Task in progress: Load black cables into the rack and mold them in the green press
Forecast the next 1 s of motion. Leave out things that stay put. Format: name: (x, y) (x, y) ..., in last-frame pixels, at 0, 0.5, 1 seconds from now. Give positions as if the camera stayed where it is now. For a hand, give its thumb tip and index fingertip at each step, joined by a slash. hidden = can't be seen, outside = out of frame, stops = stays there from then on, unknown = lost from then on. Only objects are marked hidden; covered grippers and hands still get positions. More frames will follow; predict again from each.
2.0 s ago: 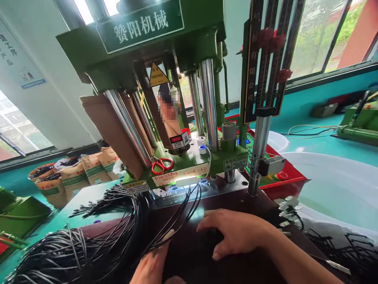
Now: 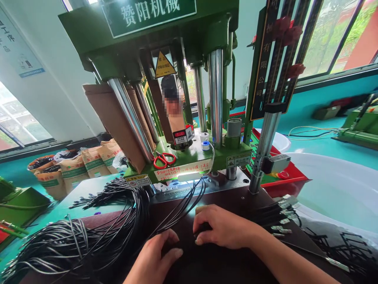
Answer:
left hand: (179, 250)/(179, 244) (178, 246)/(180, 242) (184, 259)/(182, 241)
right hand: (198, 247)/(195, 236) (194, 231)/(193, 231) (194, 231)/(188, 227)

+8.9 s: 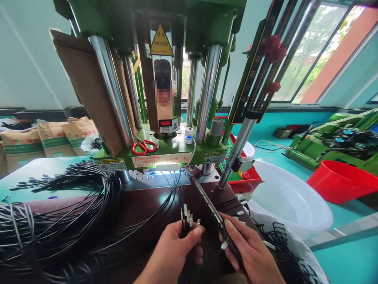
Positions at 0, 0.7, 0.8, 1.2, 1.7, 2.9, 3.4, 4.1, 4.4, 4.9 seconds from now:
black cable bunch with connectors: (188, 229) (196, 232) (195, 232) (189, 232) (196, 235) (195, 240) (196, 243) (189, 248) (195, 247) (196, 250)
long metal rack bar: (216, 216) (207, 221) (207, 221) (219, 224) (215, 224) (215, 227) (214, 230) (217, 229) (212, 232) (211, 234)
left hand: (207, 229)/(203, 232) (216, 240)/(210, 245) (216, 239)/(209, 246) (201, 224)/(199, 225) (213, 232)/(207, 241) (203, 228)/(201, 236) (202, 229)/(200, 237) (190, 223)/(187, 230) (198, 224)/(195, 237) (197, 226)/(193, 238)
right hand: (224, 222)/(214, 214) (219, 228)/(208, 219) (218, 228)/(207, 220) (228, 227)/(216, 220) (224, 229)/(211, 221) (225, 231)/(214, 225) (223, 237)/(210, 226) (226, 233)/(214, 227) (225, 237)/(213, 233) (222, 241)/(208, 232)

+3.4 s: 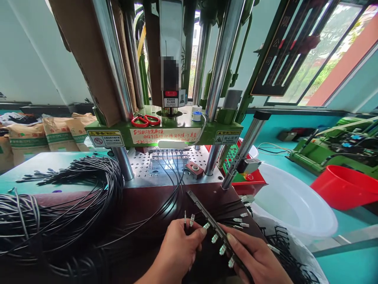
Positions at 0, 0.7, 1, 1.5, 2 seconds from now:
black cable bunch with connectors: (199, 242) (192, 247) (198, 246) (199, 249) (199, 250)
left hand: (205, 228)/(203, 236) (194, 222)/(190, 229) (202, 223)/(198, 236) (200, 225)/(196, 237) (198, 223)/(195, 232)
right hand: (227, 237)/(213, 225) (230, 234)/(217, 227) (229, 238)/(215, 233) (226, 242)/(211, 231) (227, 239)/(214, 229)

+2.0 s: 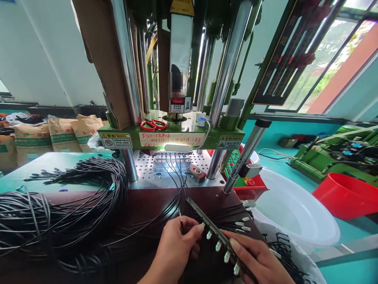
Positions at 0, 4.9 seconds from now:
black cable bunch with connectors: (171, 205) (106, 167)
black cable bunch with connectors: (203, 249) (196, 222)
long metal rack bar: (217, 234) (214, 213)
long metal rack bar: (172, 156) (170, 174)
left hand: (202, 223)/(199, 232) (118, 166)/(105, 173)
right hand: (231, 239)/(216, 230) (178, 177)/(181, 176)

